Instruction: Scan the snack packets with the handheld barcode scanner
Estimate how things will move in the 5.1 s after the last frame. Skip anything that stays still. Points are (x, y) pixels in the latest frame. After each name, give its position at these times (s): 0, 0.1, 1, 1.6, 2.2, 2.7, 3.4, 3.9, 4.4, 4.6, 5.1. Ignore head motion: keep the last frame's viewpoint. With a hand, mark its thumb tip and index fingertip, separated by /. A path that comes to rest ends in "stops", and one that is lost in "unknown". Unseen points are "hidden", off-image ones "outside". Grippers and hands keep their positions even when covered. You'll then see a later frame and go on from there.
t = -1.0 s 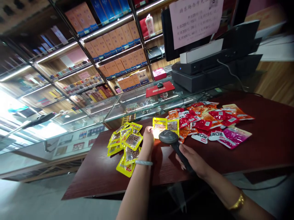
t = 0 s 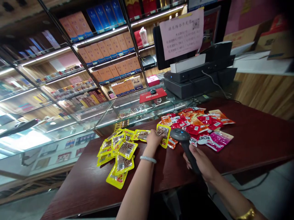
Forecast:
handheld barcode scanner: (185, 143) (183, 143) (185, 140) (185, 140) (176, 146) (182, 144) stops
yellow snack packet: (163, 134) (161, 135) (132, 140) stops
orange snack packet: hidden (165, 121) (165, 121) (164, 121) (157, 131) (139, 140) (139, 140) (139, 140) hidden hidden hidden
red and white snack packet: hidden hidden hidden hidden hidden (162, 140) (154, 135) (161, 140) (148, 140) (152, 141) (161, 145)
orange snack packet: hidden hidden hidden hidden hidden (163, 129) (163, 129) (163, 129) (163, 129) (163, 129) (155, 132)
left hand: (164, 135)/(157, 134) (162, 136)/(155, 135) (159, 132)/(154, 130) (161, 126)/(158, 123) (150, 134)/(152, 135) (156, 136)/(153, 135) (149, 137)/(147, 138) (155, 144)/(153, 146) (144, 135)/(141, 132) (162, 129)/(157, 129) (150, 132)/(147, 132)
right hand: (189, 144)/(187, 154) (187, 144)/(186, 154) (189, 140)/(188, 149) (190, 141)/(190, 151) (181, 146)/(180, 156) (187, 143)/(185, 155) (185, 146)/(183, 156) (188, 144)/(183, 154) stops

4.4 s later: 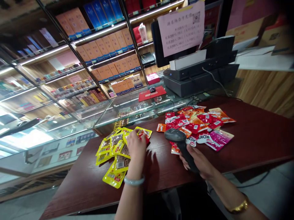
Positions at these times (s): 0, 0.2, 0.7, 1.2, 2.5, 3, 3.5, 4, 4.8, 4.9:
handheld barcode scanner: (181, 143) (181, 143) (180, 144) (181, 144) (186, 141) (183, 142) (201, 141) (188, 152) (204, 150) (203, 150)
red and white snack packet: (146, 140) (149, 141) (159, 145) stops
orange snack packet: (162, 128) (162, 128) (154, 131) (143, 137) (139, 139) stops
red and white snack packet: hidden hidden hidden (171, 126) (161, 135) (146, 140) (152, 139) stops
orange snack packet: hidden hidden hidden hidden (177, 144) (177, 144) (181, 139) (166, 134) (154, 127) (154, 127)
orange snack packet: (175, 149) (175, 149) (175, 149) (175, 149) (175, 149) (175, 149) (175, 149) (175, 149) (175, 149) (188, 147)
left hand: (143, 134)/(139, 131) (160, 128)/(156, 128) (148, 131)/(146, 131) (139, 137)/(136, 136) (158, 133)/(153, 133) (144, 132)/(138, 131) (177, 140)/(172, 139) (158, 134)/(158, 134) (179, 143)/(170, 137) (177, 143)/(170, 137)
right hand: (187, 144)/(183, 153) (187, 144)/(183, 154) (186, 145)/(182, 155) (186, 145)/(183, 155) (192, 143)/(187, 155) (189, 144)/(184, 155) (207, 143)/(200, 152) (195, 152)/(193, 162) (210, 150)/(208, 163) (210, 151)/(208, 163)

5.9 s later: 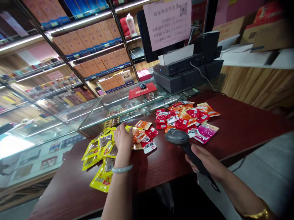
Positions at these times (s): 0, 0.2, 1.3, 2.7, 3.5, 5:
handheld barcode scanner: (185, 145) (185, 138) (179, 133) (178, 122) (174, 128) (198, 151)
orange snack packet: (137, 134) (128, 137) (128, 137) hidden hidden hidden
red and white snack packet: (161, 123) (161, 123) (159, 122) (137, 130) hidden hidden
red and white snack packet: (162, 115) (162, 115) (162, 115) (158, 111) (141, 127) (138, 128)
red and white snack packet: hidden hidden hidden (166, 129) (166, 129) (169, 139)
left hand: (132, 127)/(129, 123) (147, 121)/(145, 119) (155, 119)/(153, 122) (154, 115)/(153, 115) (138, 129)/(136, 128) (170, 141)/(163, 134)
right hand: (190, 145)/(189, 156) (191, 138)/(190, 148) (183, 131)/(183, 141) (182, 120)/(182, 131) (178, 127)/(179, 137) (205, 152)/(206, 163)

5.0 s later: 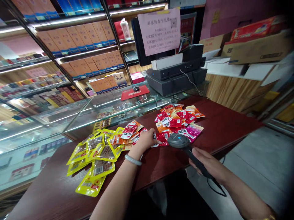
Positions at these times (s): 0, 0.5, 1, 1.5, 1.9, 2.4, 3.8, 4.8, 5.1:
handheld barcode scanner: (186, 149) (186, 146) (187, 144) (185, 139) (179, 137) (168, 135) (178, 127) (182, 130) (177, 130)
red and white snack packet: (160, 139) (131, 130) (131, 130) (131, 130) (131, 130) hidden hidden hidden hidden
orange snack packet: (163, 127) (163, 127) (163, 127) (167, 132) (159, 131) hidden hidden hidden hidden
red and white snack packet: hidden hidden hidden hidden (164, 117) (164, 117) (144, 128) (132, 127) hidden
pink snack packet: hidden hidden hidden hidden hidden hidden (161, 117) (155, 122) (152, 125)
left hand: (161, 141)/(155, 135) (153, 127)/(148, 124) (161, 127)/(157, 126) (163, 127)/(159, 126) (153, 124)/(154, 126) unknown
right hand: (191, 149)/(193, 159) (192, 147)/(191, 156) (192, 143)/(190, 153) (190, 139)/(189, 148) (183, 137)/(184, 146) (171, 135)/(173, 145) (183, 126)/(182, 136) (186, 128)/(186, 139) (181, 129)/(181, 140)

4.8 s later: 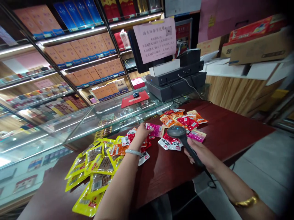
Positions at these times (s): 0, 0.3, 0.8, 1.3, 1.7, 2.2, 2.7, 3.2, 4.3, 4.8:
handheld barcode scanner: (183, 139) (177, 140) (189, 145) (187, 144) (196, 145) (197, 147) (200, 145) (188, 130) (183, 134) (201, 137)
pink snack packet: (155, 130) (152, 133) (138, 134) (138, 134) (138, 134) (138, 134) (138, 134) (138, 134) hidden hidden
red and white snack packet: (166, 141) (166, 141) (167, 142) (166, 139) (146, 130) (153, 136) hidden hidden hidden hidden
red and white snack packet: (175, 144) (175, 144) (175, 144) (175, 144) (175, 144) (171, 139) (155, 137) (148, 138) hidden hidden
orange snack packet: hidden hidden hidden hidden hidden hidden (168, 122) (167, 118) (155, 134) (142, 136)
left hand: (152, 129)/(147, 127) (148, 133)/(144, 131) (169, 141)/(161, 137) (166, 143)/(160, 137) (162, 137)/(154, 134) (172, 145)/(163, 138) (155, 139)/(146, 133) (171, 122)/(163, 119) (149, 133)/(149, 133) (177, 133)/(170, 126)
right hand: (187, 138)/(188, 149) (182, 139)/(182, 150) (194, 145)/(195, 156) (193, 145)/(193, 155) (203, 146)/(200, 156) (203, 146)/(200, 157) (206, 146)/(204, 157) (193, 129)/(192, 139) (189, 133)/(187, 143) (208, 137)/(206, 149)

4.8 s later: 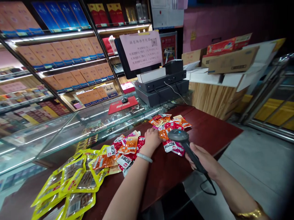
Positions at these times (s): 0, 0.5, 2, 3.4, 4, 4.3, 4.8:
handheld barcode scanner: (185, 143) (175, 152) (185, 153) (190, 157) (173, 138) (176, 134) (181, 136)
orange snack packet: (163, 133) (154, 134) (128, 144) stops
red and white snack packet: (173, 147) hidden (159, 150) (143, 146) hidden hidden hidden
pink snack packet: (183, 141) (183, 141) (183, 141) (159, 152) (153, 166) stops
left hand: (164, 139)/(159, 132) (150, 135)/(151, 136) (158, 156)/(151, 151) (153, 158)/(148, 152) (156, 130)/(155, 126) (160, 119)/(157, 117) (157, 120)/(159, 124)
right hand: (190, 143)/(189, 154) (181, 151)/(181, 162) (191, 153)/(191, 165) (196, 157)/(195, 169) (178, 136)/(175, 146) (181, 133)/(179, 142) (186, 136)/(184, 145)

